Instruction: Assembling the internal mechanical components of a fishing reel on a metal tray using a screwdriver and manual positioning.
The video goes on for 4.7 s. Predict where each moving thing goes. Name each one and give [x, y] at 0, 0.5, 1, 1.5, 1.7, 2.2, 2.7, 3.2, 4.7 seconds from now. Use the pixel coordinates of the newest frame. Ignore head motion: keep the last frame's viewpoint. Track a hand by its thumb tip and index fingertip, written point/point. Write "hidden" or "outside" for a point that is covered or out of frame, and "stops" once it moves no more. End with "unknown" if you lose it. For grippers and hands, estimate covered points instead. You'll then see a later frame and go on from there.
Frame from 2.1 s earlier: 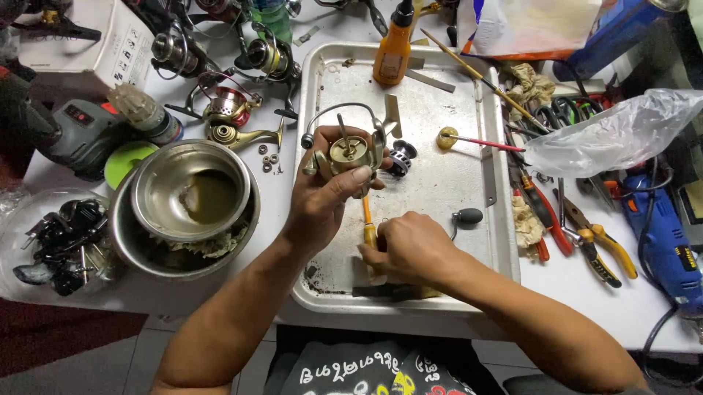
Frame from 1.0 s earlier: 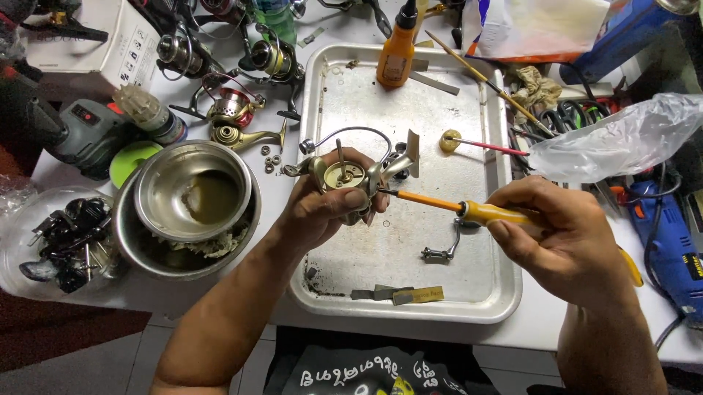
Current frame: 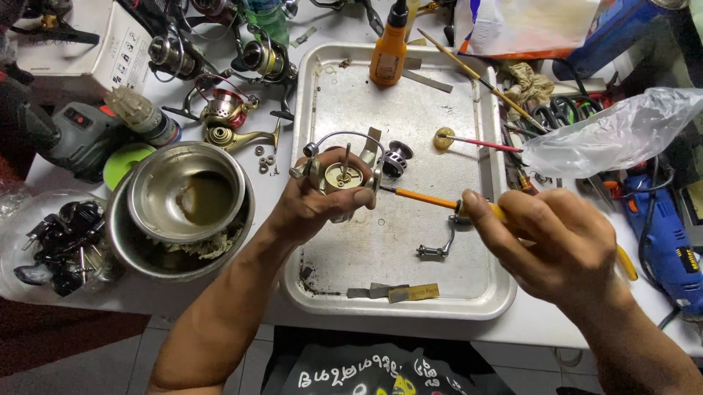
yellow-handled screwdriver: [464, 206] [457, 199] [458, 190] [455, 188] [455, 191] [459, 189] [466, 190] [464, 187] [469, 180]
champagne fishing reel body: [344, 178] [336, 172] [333, 168] [333, 169] [331, 167] [334, 169] [341, 172] [338, 172] [342, 167]
curved metal bail wire: [347, 133] [342, 127] [339, 126] [335, 122] [334, 121] [339, 127] [348, 136] hidden [347, 122]
left hand: [367, 197]/[367, 182] [358, 192]/[360, 175] [356, 183]/[361, 168] [360, 187]/[357, 171] [354, 184]/[355, 170] [357, 188]/[359, 171] [362, 190]/[365, 175] [359, 188]/[364, 174] [364, 190]/[364, 161]
right hand: [490, 209]/[468, 200] [480, 188]/[480, 224] [539, 202]/[506, 145] [504, 172]/[484, 189] [486, 220]/[490, 196] [509, 213]/[502, 186] [564, 189]/[517, 170] [511, 204]/[527, 158] [512, 199]/[540, 152]

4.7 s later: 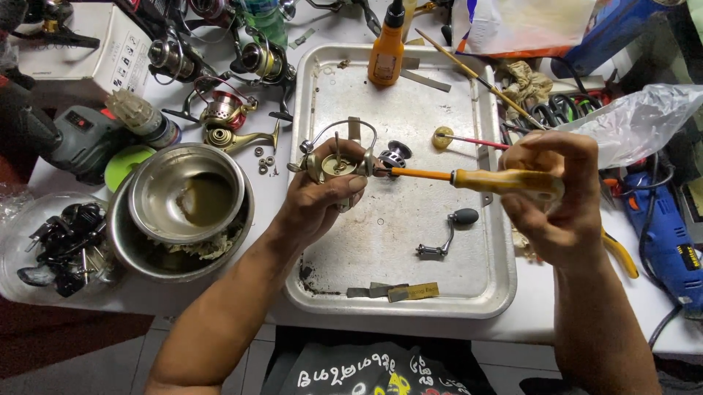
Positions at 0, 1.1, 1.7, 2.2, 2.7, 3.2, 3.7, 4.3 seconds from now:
yellow-handled screwdriver: [465, 178] [469, 171] [472, 172] [465, 171] [488, 184] [396, 179] [341, 118] [328, 110]
champagne fishing reel body: [338, 166] [340, 169] [342, 170] [339, 169] [337, 170] [329, 160] [223, 131] [224, 129]
curved metal bail wire: [343, 121] [344, 123] [346, 124] [343, 122] [340, 121] [331, 117] [207, 82] [204, 79]
left hand: [360, 188]/[360, 160] [363, 191]/[362, 163] [364, 192]/[364, 166] [362, 191]/[361, 163] [365, 187]/[363, 161] [357, 180]/[352, 152] [265, 131]/[248, 107] [267, 127]/[249, 106]
right hand: [508, 196]/[534, 148] [519, 182]/[529, 144] [527, 183]/[547, 128] [536, 161]/[501, 151] [520, 179]/[510, 162] [377, 165]/[371, 154] [335, 124]/[338, 114] [320, 125]/[332, 112]

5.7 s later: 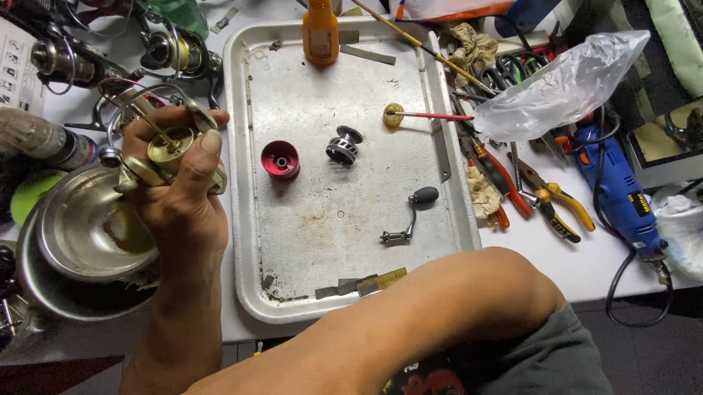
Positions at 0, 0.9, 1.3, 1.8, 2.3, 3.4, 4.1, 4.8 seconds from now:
yellow-handled screwdriver: hidden [431, 182] [426, 185] [430, 178] [434, 177] [446, 138] [421, 156] [415, 157]
champagne fishing reel body: [171, 148] [352, 235] [348, 223] [327, 204] [327, 204] [327, 204] [341, 192] [326, 200]
curved metal bail wire: [148, 88] [406, 210] [366, 276] stops
red reel spool: [280, 160] [280, 160] [280, 160] [280, 160] [277, 160] outside stops
left hand: [210, 137]/[181, 115] [351, 235]/[358, 221] [355, 246]/[361, 194] [311, 213]/[333, 177] [284, 174]/[284, 142] unknown
right hand: [349, 334]/[304, 322] [384, 192]/[399, 173] [391, 193]/[408, 174] [402, 182]/[407, 162] [405, 186]/[417, 166] [433, 153]/[435, 132] [414, 168]/[413, 141] [408, 169]/[409, 145]

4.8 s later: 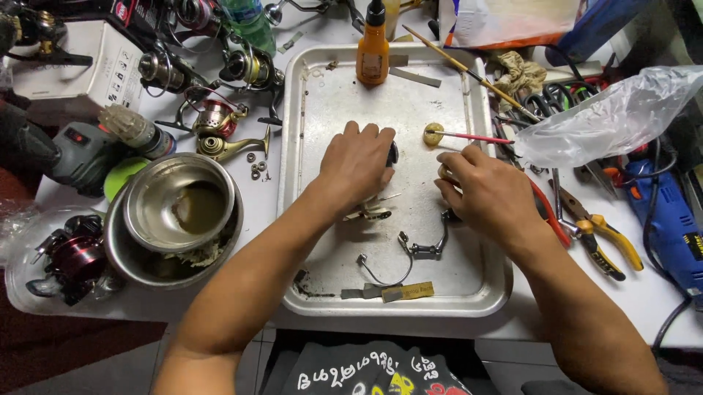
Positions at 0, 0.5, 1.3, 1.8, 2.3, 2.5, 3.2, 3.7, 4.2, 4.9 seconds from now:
yellow-handled screwdriver: [447, 172] [445, 169] [435, 174] [432, 176] [468, 186] stops
curved metal bail wire: [392, 284] [392, 284] [392, 284] [392, 284] [392, 284] [369, 270] [402, 210] [398, 222] [403, 236] [395, 246]
purple and silver reel spool: [389, 153] [391, 165] [353, 137] [339, 137] stops
left hand: [385, 171]/[385, 142] [387, 181]/[400, 143] [361, 154]/[351, 119] [343, 150]/[340, 121] [339, 162]/[342, 122] [331, 152]/[335, 115] [395, 228]/[393, 195] [395, 226]/[396, 214] [406, 244]/[393, 234] [401, 221]/[408, 229]
right hand: [439, 184]/[443, 161] [434, 178]/[436, 156] [432, 186]/[432, 161] [422, 185]/[424, 168] [380, 259]/[388, 240] [361, 281]/[382, 268] [400, 221]/[401, 220] [403, 231]/[411, 217] [413, 227]/[417, 228] [408, 240]/[413, 229]

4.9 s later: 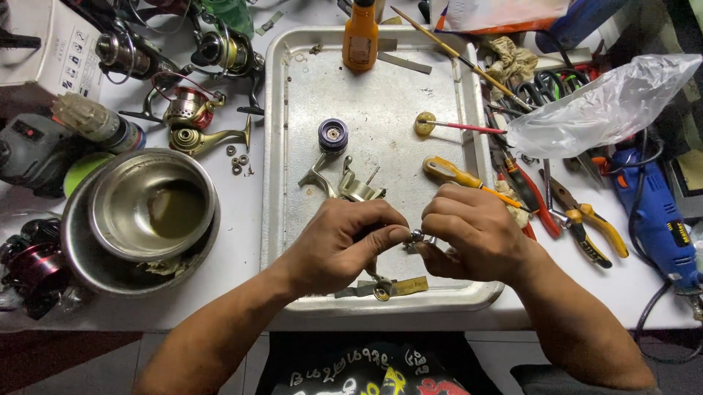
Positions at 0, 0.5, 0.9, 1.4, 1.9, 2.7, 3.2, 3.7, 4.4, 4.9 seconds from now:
curved metal bail wire: [395, 247] [394, 244] [394, 241] [394, 240] [395, 211] [388, 208] [388, 208] [386, 210] [390, 211] [400, 212]
left hand: [405, 224]/[412, 231] [400, 222]/[407, 231] [400, 221]/[405, 231] [399, 218]/[404, 227] [387, 212]/[390, 190] [378, 195]/[380, 166] [380, 194]/[383, 164] [373, 198]/[382, 164] [387, 208]/[395, 196] [391, 220]/[407, 213]
right hand: [412, 244]/[417, 231] [411, 237]/[418, 228] [411, 235]/[410, 226] [408, 235]/[407, 221] [408, 218]/[405, 212] [394, 224]/[397, 222] [391, 224]/[396, 223] [395, 220]/[403, 218] [401, 216]/[405, 210] [408, 209]/[407, 197]

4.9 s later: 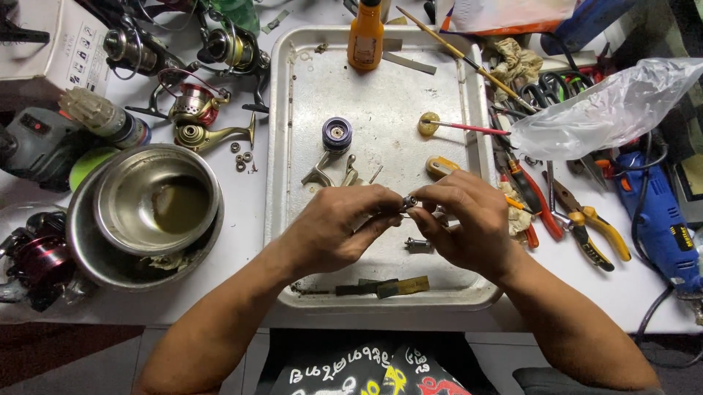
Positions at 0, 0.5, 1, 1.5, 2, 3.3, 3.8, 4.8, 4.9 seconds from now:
curved metal bail wire: [402, 208] [388, 233] [359, 234] [370, 235] [361, 216] [406, 194] [405, 185] [406, 229] [405, 233]
left hand: [393, 216]/[409, 210] [389, 195]/[399, 190] [385, 189]/[395, 188] [387, 190]/[400, 180] [372, 179]/[385, 168] [382, 177]/[396, 184] [389, 187]/[401, 180] [404, 230]/[413, 240] [403, 230]/[412, 243]
right hand: [411, 205]/[410, 194] [430, 227]/[417, 183] [417, 211]/[412, 184] [411, 197]/[407, 182] [408, 194]/[404, 180] [425, 173]/[423, 174] [425, 170]/[428, 168] [412, 229]/[405, 220] [413, 232]/[409, 224]

